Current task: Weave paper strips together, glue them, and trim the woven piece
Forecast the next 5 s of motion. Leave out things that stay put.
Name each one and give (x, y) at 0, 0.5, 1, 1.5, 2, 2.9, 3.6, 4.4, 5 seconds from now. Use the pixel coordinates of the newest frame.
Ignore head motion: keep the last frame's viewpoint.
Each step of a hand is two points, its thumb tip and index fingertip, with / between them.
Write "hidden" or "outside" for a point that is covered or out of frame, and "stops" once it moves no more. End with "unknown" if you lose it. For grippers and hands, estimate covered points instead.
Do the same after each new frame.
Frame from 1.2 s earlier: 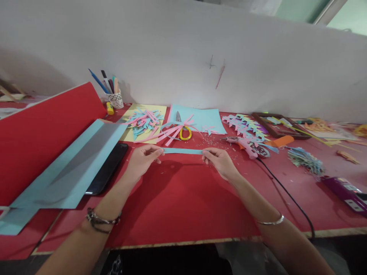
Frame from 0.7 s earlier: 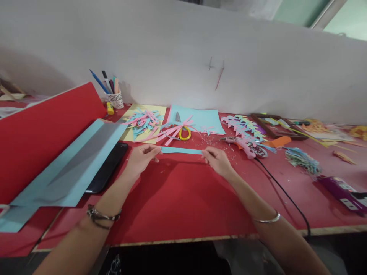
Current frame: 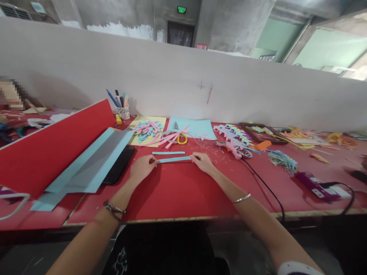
light blue paper strip: (174, 160) (174, 162) (170, 157) (169, 156) (168, 155) (163, 159) (165, 155) stops
light blue paper strip: hidden hidden hidden hidden hidden hidden (180, 147) (169, 146) (167, 170)
left hand: (156, 160)/(156, 165) (154, 163)/(154, 165) (155, 161)/(154, 164) (153, 160)/(154, 163) (148, 159)/(149, 162) (143, 162)/(142, 160) (171, 156)/(176, 150) (167, 149)/(175, 149) (177, 162)/(174, 168)
right hand: (190, 156)/(195, 163) (193, 155)/(192, 161) (193, 154)/(192, 160) (193, 155)/(192, 160) (192, 154)/(191, 159) (172, 144)/(171, 135) (186, 149)/(186, 152) (172, 162)/(175, 167) (176, 160)/(176, 160)

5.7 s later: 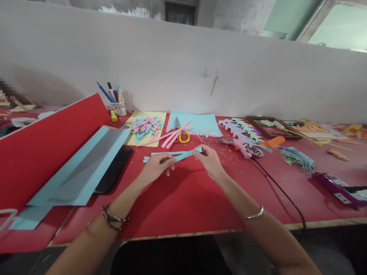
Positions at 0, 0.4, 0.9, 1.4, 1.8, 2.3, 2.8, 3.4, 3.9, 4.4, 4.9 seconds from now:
light blue paper strip: (183, 156) (174, 164) (180, 160) (183, 158) (181, 153) (180, 151) (182, 161) (181, 160) (179, 159) (171, 160) (163, 167)
left hand: (175, 160)/(173, 167) (178, 166)/(178, 171) (173, 158)/(172, 162) (167, 154)/(168, 158) (163, 150)/(162, 152) (162, 148)/(162, 151) (171, 157)/(172, 161) (165, 152)/(164, 156) (159, 151)/(159, 155) (155, 158)/(154, 165) (140, 160)/(141, 160)
right hand: (193, 151)/(195, 155) (182, 166)/(181, 170) (185, 159)/(186, 164) (188, 157)/(188, 159) (197, 150)/(199, 156) (199, 147)/(201, 155) (187, 156)/(184, 151) (189, 156)/(192, 162) (193, 159)/(197, 164) (190, 157)/(194, 162) (186, 131)/(182, 128)

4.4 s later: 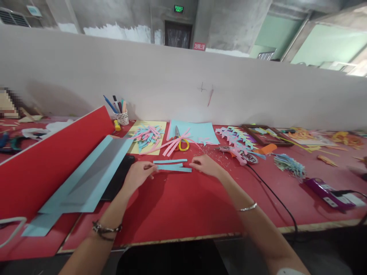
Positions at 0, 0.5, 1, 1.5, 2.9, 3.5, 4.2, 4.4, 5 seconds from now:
light blue paper strip: (174, 169) (166, 174) stops
pink paper strip: (171, 147) (173, 145) (177, 143) (177, 156) (165, 179) (168, 170) (172, 174) stops
left hand: (157, 166)/(157, 173) (143, 168)/(143, 168) (153, 159)/(154, 153) (180, 161)/(181, 159) (165, 183)/(167, 178) (164, 173)/(163, 176) (166, 175)/(168, 175) (167, 175)/(167, 175) (167, 175)/(166, 178)
right hand: (190, 164)/(194, 169) (186, 140)/(181, 137) (188, 136)/(184, 135) (181, 151)/(179, 148) (171, 178)/(173, 185) (175, 174)/(179, 179) (176, 177)/(180, 183) (173, 178)/(172, 167) (171, 176)/(173, 183)

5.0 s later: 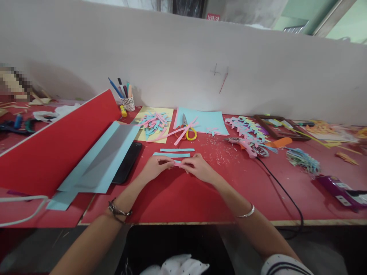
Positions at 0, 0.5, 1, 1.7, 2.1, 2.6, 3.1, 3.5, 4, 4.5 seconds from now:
pink paper strip: (178, 163) (180, 160) (181, 155) (181, 150) (180, 150) (175, 158) (169, 155) (173, 154) stops
pink paper strip: (183, 134) (183, 134) (183, 134) (183, 134) (183, 134) (183, 134) (182, 136) (189, 134) (203, 146) (198, 167)
left hand: (174, 164)/(173, 167) (169, 158)/(169, 160) (167, 155)/(165, 157) (162, 151)/(162, 153) (161, 150)/(160, 152) (165, 157)/(162, 159) (163, 155)/(164, 152) (151, 148)/(147, 138) (187, 151)/(194, 149) (185, 162)/(177, 173)
right hand: (179, 165)/(180, 172) (186, 164)/(188, 170) (194, 156)/(194, 161) (199, 147)/(200, 153) (199, 146)/(199, 155) (198, 144)/(194, 145) (186, 135)/(179, 134) (190, 128)/(187, 129) (212, 140)/(210, 141) (222, 134)/(219, 143)

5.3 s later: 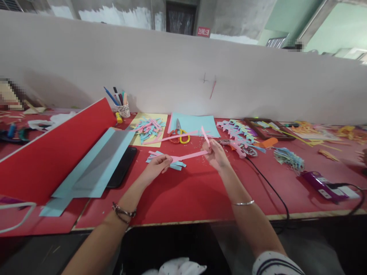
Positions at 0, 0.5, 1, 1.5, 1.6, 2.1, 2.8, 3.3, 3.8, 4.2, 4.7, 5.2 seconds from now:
pink paper strip: (192, 155) (179, 167) (180, 164) (181, 168) (181, 169) (181, 170) (181, 171) (178, 165) (179, 166) (179, 164) (180, 161) (180, 159)
left hand: (174, 159)/(169, 165) (177, 158)/(177, 166) (173, 170)/(172, 172) (177, 167)/(175, 172) (177, 170)/(176, 173) (177, 170)/(175, 171) (176, 170)/(176, 165) (174, 166)/(175, 156) (172, 160)/(176, 158) (176, 163)/(172, 168) (172, 159)/(171, 163) (167, 155)/(167, 158)
right hand: (210, 142)/(210, 150) (182, 165)/(183, 167) (186, 161)/(187, 164) (184, 164)/(185, 168) (184, 164)/(186, 167) (182, 167)/(183, 170) (178, 173)/(183, 177) (181, 166)/(182, 168) (180, 165)/(181, 168) (180, 165)/(180, 166) (182, 165)/(179, 164) (185, 160)/(184, 162)

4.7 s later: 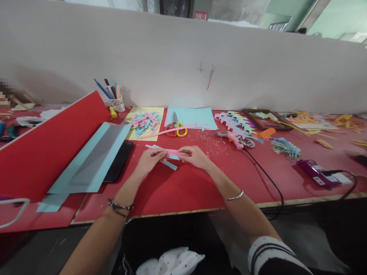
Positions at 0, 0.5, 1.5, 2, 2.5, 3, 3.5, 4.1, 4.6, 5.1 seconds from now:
pink paper strip: (175, 153) (175, 151) (174, 142) (174, 144) (172, 155) (172, 155) (172, 155) hidden hidden hidden
pink paper strip: (168, 131) (168, 131) (168, 131) (168, 131) (168, 131) (168, 132) (174, 140) (177, 153) (177, 155) (174, 160)
left hand: (168, 152)/(167, 156) (163, 148)/(164, 151) (159, 144)/(158, 146) (156, 147)/(159, 149) (161, 169)/(165, 167) (163, 173)/(169, 169) (164, 152)/(168, 144) (173, 149)/(178, 161) (176, 156)/(169, 165) (174, 160)/(170, 166)
right hand: (179, 157)/(176, 157) (182, 152)/(180, 155) (194, 140)/(192, 143) (191, 143)/(191, 149) (183, 138)/(178, 135) (175, 133)/(170, 137) (176, 126)/(174, 126) (189, 142)/(182, 145) (183, 154)/(179, 154) (177, 161)/(173, 163)

